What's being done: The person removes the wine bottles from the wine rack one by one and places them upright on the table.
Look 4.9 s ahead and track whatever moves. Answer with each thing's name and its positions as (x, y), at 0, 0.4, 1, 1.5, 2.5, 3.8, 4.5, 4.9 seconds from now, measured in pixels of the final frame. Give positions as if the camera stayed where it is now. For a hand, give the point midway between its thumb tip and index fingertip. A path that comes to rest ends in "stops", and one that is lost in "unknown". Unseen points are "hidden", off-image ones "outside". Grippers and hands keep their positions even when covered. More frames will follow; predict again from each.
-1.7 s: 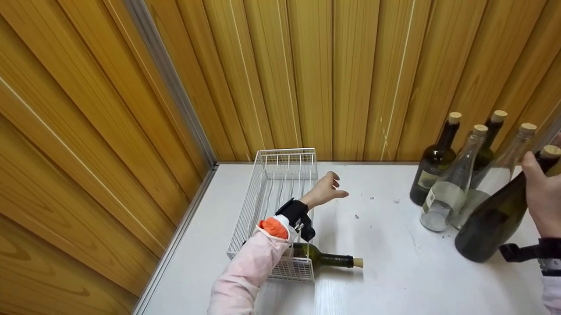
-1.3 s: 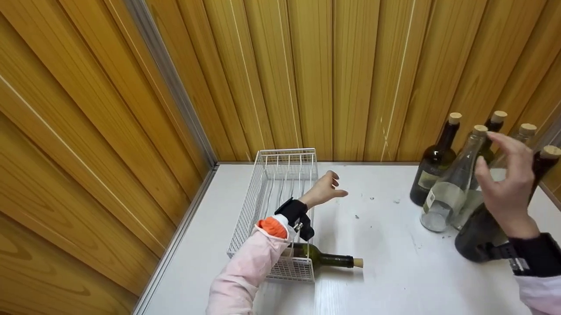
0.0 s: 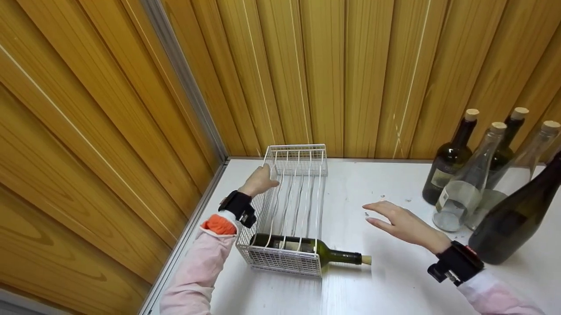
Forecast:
green wine bottle with label and cork: (300, 249) (300, 249) (300, 249) (300, 249) (308, 250) (380, 224) (393, 212) (395, 209)
left hand: (279, 179) (257, 204) (257, 214) (257, 214) (256, 212) (256, 213) (255, 213) (256, 201)
right hand: (371, 217) (363, 229) (342, 249) (335, 258) (347, 266) (426, 235) (441, 217) (441, 215)

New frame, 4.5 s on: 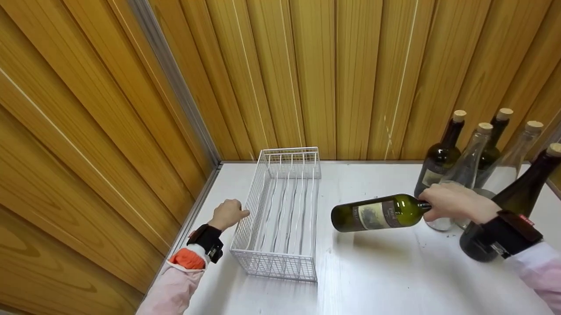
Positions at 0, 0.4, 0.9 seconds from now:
left hand: (249, 217) (250, 205) (291, 186)

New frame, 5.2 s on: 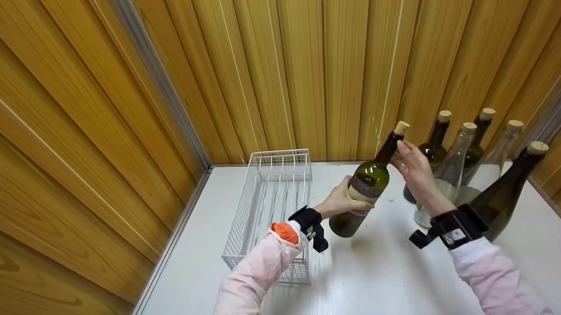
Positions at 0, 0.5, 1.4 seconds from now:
green wine bottle with label and cork: (366, 187) (371, 190) (381, 196)
right hand: (402, 146) (390, 150) (405, 155)

